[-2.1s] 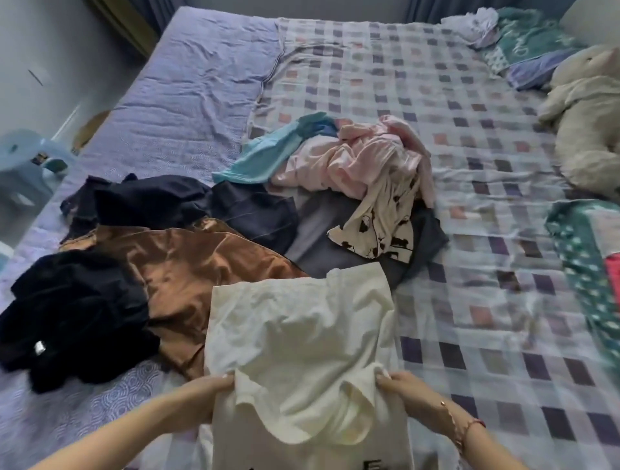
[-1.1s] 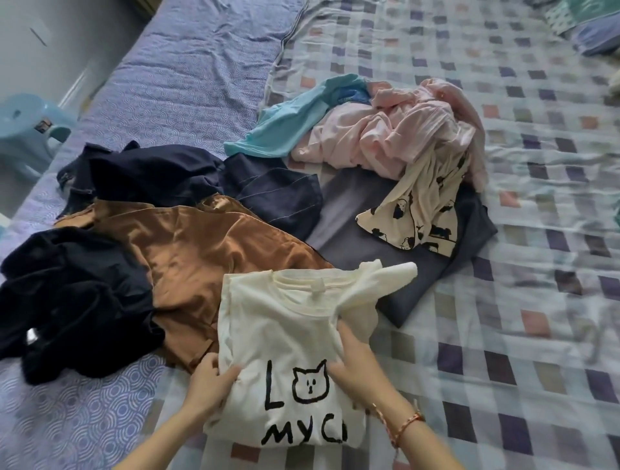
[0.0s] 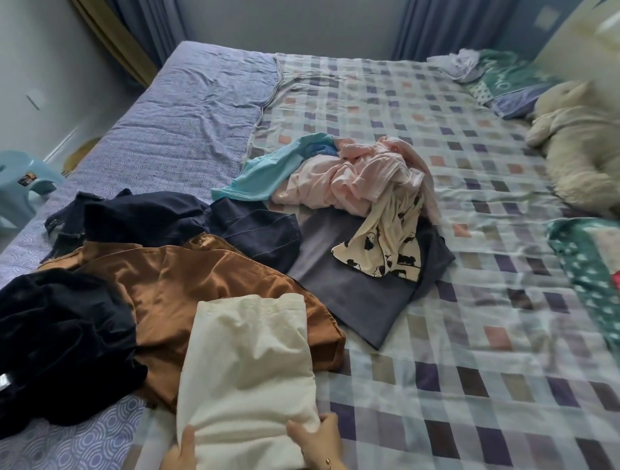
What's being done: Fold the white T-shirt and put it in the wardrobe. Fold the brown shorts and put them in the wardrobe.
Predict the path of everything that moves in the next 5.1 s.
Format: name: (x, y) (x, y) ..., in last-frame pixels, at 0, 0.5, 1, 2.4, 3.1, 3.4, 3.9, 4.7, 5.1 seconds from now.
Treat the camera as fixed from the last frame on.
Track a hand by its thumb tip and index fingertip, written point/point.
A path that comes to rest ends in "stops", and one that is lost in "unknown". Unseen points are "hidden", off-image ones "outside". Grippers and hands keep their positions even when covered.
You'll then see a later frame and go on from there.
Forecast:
white T-shirt with cat print: (250, 383) (260, 402) (271, 425) (276, 400) (457, 313) (469, 322) (484, 309) stops
brown shorts: (189, 291) (189, 291) (189, 291) (189, 291) (189, 291) (189, 291) (189, 291) (202, 313) (205, 312)

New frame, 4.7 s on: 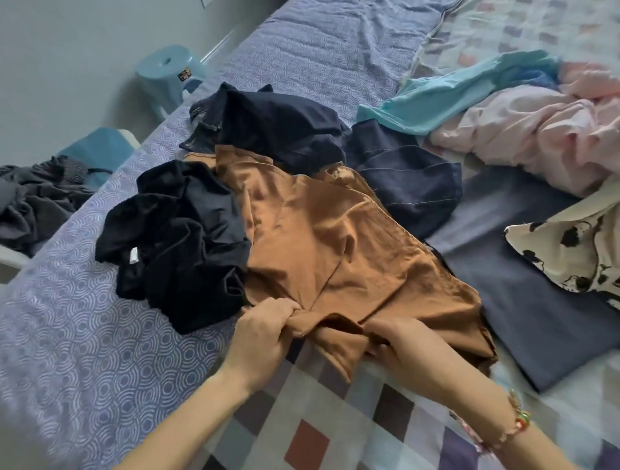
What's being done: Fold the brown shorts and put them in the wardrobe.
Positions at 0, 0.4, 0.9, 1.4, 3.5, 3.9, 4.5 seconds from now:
brown shorts: (334, 257) (346, 255) (439, 270) (596, 380) (305, 273) (376, 272) outside
left hand: (292, 320)/(300, 313) (322, 320)/(328, 321) (281, 261)/(294, 251) unknown
right hand: (354, 345)/(349, 327) (324, 362)/(306, 293) (522, 160)/(527, 125) unknown

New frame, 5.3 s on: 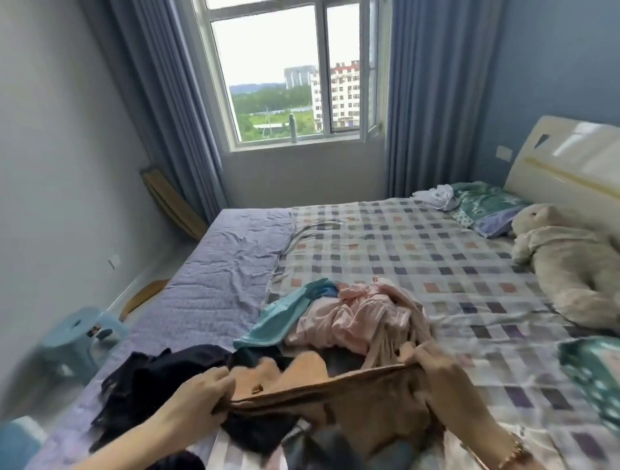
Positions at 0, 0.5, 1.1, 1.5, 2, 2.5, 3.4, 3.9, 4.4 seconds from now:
brown shorts: (344, 397) outside outside outside outside outside outside outside outside
left hand: (219, 420)/(224, 400) outside outside outside outside outside outside outside outside
right hand: (422, 383)/(403, 367) outside outside outside outside outside outside outside outside

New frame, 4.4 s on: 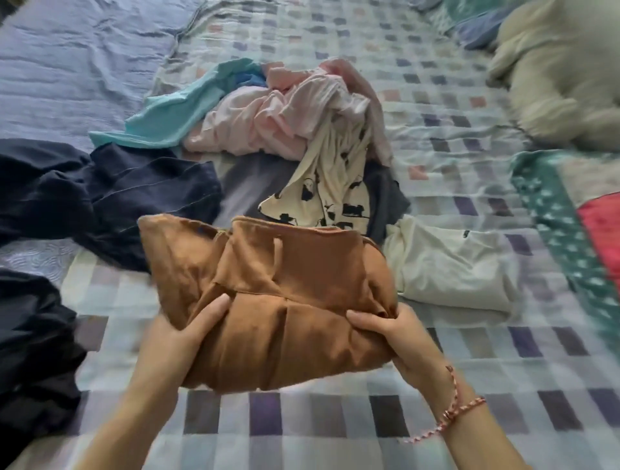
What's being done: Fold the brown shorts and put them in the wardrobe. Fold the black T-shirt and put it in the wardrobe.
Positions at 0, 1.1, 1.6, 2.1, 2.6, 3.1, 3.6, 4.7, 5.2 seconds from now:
brown shorts: (276, 305) (448, 243) stops
black T-shirt with white text: (34, 359) (34, 359) outside (13, 361) (87, 243) (118, 129) (193, 227) (263, 228) (251, 311)
left hand: (229, 291)/(210, 286) (83, 328)/(58, 312) outside outside unknown
right hand: (336, 322)/(348, 303) (278, 287)/(272, 256) (0, 372)/(20, 336) (76, 343)/(61, 329) unknown

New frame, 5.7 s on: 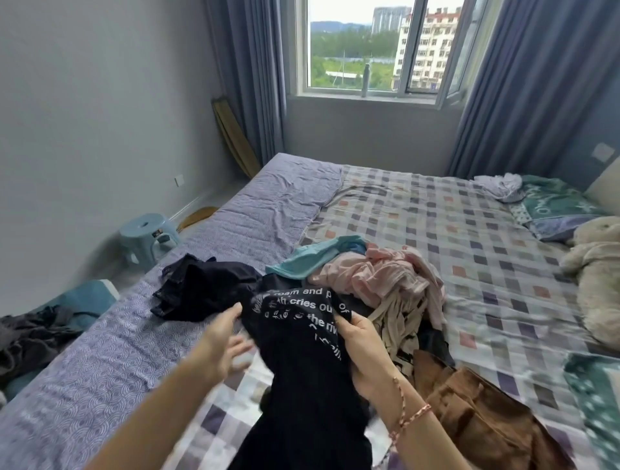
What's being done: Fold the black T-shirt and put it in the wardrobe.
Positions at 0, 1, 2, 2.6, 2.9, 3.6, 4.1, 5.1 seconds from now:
black T-shirt with white text: (305, 373) (325, 332) (287, 315) (292, 334) (335, 328) (317, 342) (318, 349) (276, 310)
left hand: (250, 310)/(259, 317) (276, 321)/(288, 338) (238, 271)/(277, 259) (275, 273)/(298, 286) (304, 342)/(294, 340) (284, 265)/(286, 273) (278, 267)/(290, 296) (206, 249)/(245, 246)
right hand: (321, 314)/(309, 316) (420, 313)/(415, 305) (375, 318)/(363, 311) (342, 218)/(344, 235) (341, 163)/(342, 195) (430, 253)/(439, 259) (396, 262)/(388, 266) (402, 194)/(402, 230)

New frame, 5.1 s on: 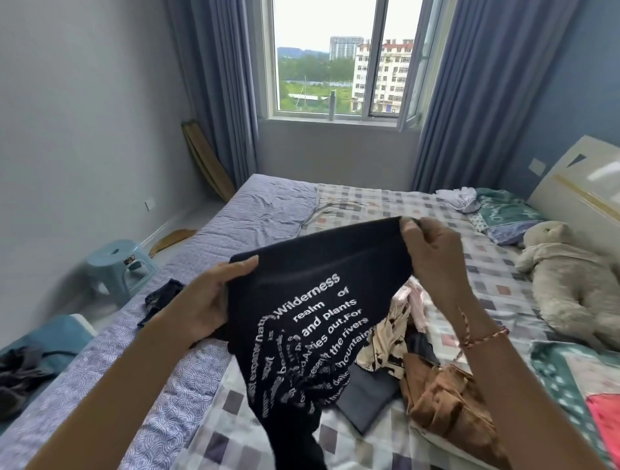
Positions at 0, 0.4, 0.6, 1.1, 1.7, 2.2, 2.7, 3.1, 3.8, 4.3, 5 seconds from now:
black T-shirt with white text: (310, 320) (326, 276) (319, 367) (297, 345) (330, 366) (356, 370) (340, 397) (364, 382) (341, 318) (333, 328) (343, 293)
left hand: (260, 271)/(277, 266) (289, 242)/(302, 232) (306, 271)/(325, 287) (330, 244)/(314, 249) (316, 301)/(307, 329) (339, 317)/(353, 328) (375, 342)/(382, 348) (361, 286)/(381, 300) (333, 223)/(360, 243) (341, 269)/(344, 266) (322, 232)/(332, 238)
right hand: (403, 215)/(404, 244) (434, 148)/(442, 175) (381, 204)/(393, 216) (328, 274)/(341, 256) (365, 272)/(356, 277) (351, 290)/(357, 284) (369, 292)/(359, 286) (357, 273)/(351, 266) (417, 246)/(441, 281) (356, 327)/(366, 286) (433, 199)/(426, 194)

